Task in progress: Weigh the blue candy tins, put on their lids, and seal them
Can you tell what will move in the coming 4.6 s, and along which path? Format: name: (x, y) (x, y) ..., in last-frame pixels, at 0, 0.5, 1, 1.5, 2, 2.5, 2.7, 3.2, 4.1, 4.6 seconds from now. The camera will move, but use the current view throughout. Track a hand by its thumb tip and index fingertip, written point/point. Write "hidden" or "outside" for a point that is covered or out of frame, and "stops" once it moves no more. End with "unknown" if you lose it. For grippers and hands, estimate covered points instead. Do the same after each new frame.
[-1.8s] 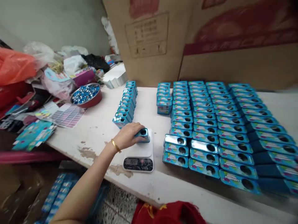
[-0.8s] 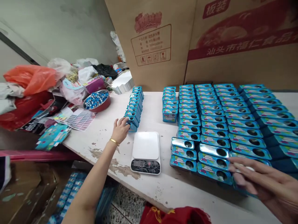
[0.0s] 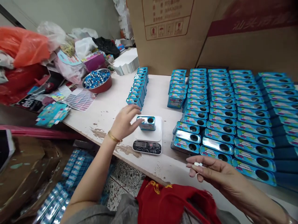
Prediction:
blue candy tin: (147, 123) (147, 123) (147, 123) (147, 123) (147, 123) (172, 102) (174, 101) (175, 103) stops
blue candy tin: (133, 103) (133, 103) (133, 103) (133, 103) (133, 103) (133, 103) (133, 103) (134, 101) (146, 124) (146, 124)
left hand: (144, 120)/(142, 115) (126, 140)/(126, 139) (138, 135)/(133, 121) (151, 129)/(150, 115) (152, 131)/(150, 115) (173, 106)/(175, 98) (176, 105)/(177, 95) (135, 106)/(134, 105) (128, 123)/(126, 121) (125, 138)/(125, 137)
right hand: (192, 165)/(185, 161) (164, 134)/(167, 138) (147, 122)/(151, 126) (152, 120)/(156, 126) (168, 125)/(169, 133) (195, 127)/(189, 135) (201, 129)/(194, 137) (184, 136)/(180, 143) (179, 154)/(178, 161) (154, 130)/(159, 135)

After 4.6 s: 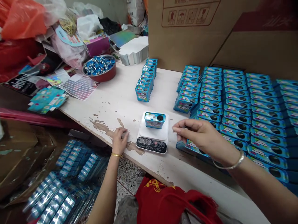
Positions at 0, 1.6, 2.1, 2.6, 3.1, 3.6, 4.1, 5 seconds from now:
handful of small white candies: hidden hidden hidden hidden (160, 112) (180, 120) hidden hidden
left hand: (128, 132)/(128, 131) (136, 121)/(134, 114) (131, 132)/(130, 129) (130, 134)/(130, 131) (130, 134)/(130, 132) (130, 135)/(130, 132) (130, 134)/(130, 132) (133, 132)/(130, 125)

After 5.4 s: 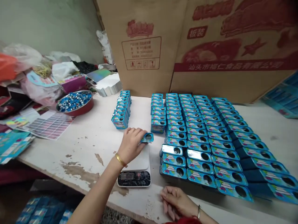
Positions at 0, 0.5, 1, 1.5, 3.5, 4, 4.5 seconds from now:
blue candy tin: (145, 138) (158, 130) stops
blue candy tin: (119, 121) (119, 121) (121, 121) (133, 146) (133, 149) stops
left hand: (147, 141)/(148, 134) (147, 126)/(147, 117) (123, 124)/(122, 124) (135, 149)/(132, 148) (112, 171)/(113, 171) stops
right hand: (160, 191)/(163, 200) (159, 192)/(156, 195) (150, 170)/(157, 155) (149, 173)/(149, 167) unknown

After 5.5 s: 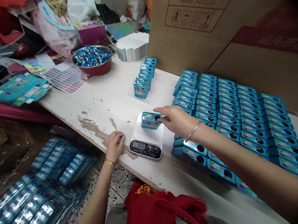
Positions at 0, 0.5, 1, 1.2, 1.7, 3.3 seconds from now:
blue candy tin: (151, 120) (151, 120) (151, 120) (151, 120) (151, 120) (169, 113)
left hand: (124, 136)/(125, 137) (125, 136)/(125, 137) (124, 136)/(125, 136) (124, 136)/(125, 136) (125, 136)/(125, 137) (173, 118)/(174, 110)
right hand: (159, 118)/(153, 115) (169, 108)/(169, 114) (153, 110)/(159, 118) (159, 110)/(159, 116) (166, 118)/(162, 113) (276, 120)/(264, 124)

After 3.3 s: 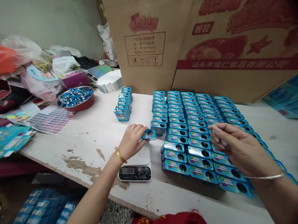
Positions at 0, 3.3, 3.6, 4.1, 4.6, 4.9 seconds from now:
blue candy tin: (122, 114) (120, 116) (133, 141) (134, 149) stops
left hand: (150, 138)/(150, 131) (123, 117)/(123, 117) (136, 145)/(134, 144) (124, 136)/(128, 133) (119, 146)/(126, 140) (119, 162)/(121, 150)
right hand: (209, 127)/(208, 130) (174, 198)/(175, 193) (176, 200)/(176, 193) (153, 179)/(150, 169) (149, 189)/(148, 183) (143, 165)/(146, 168)

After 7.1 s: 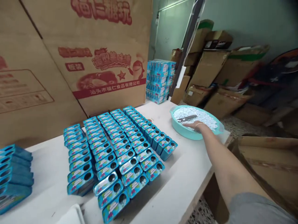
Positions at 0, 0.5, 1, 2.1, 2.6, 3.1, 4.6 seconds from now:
handful of small white candies: hidden (193, 119) hidden hidden hidden hidden outside
right hand: (185, 124)/(191, 124) (191, 117)/(191, 116) unknown

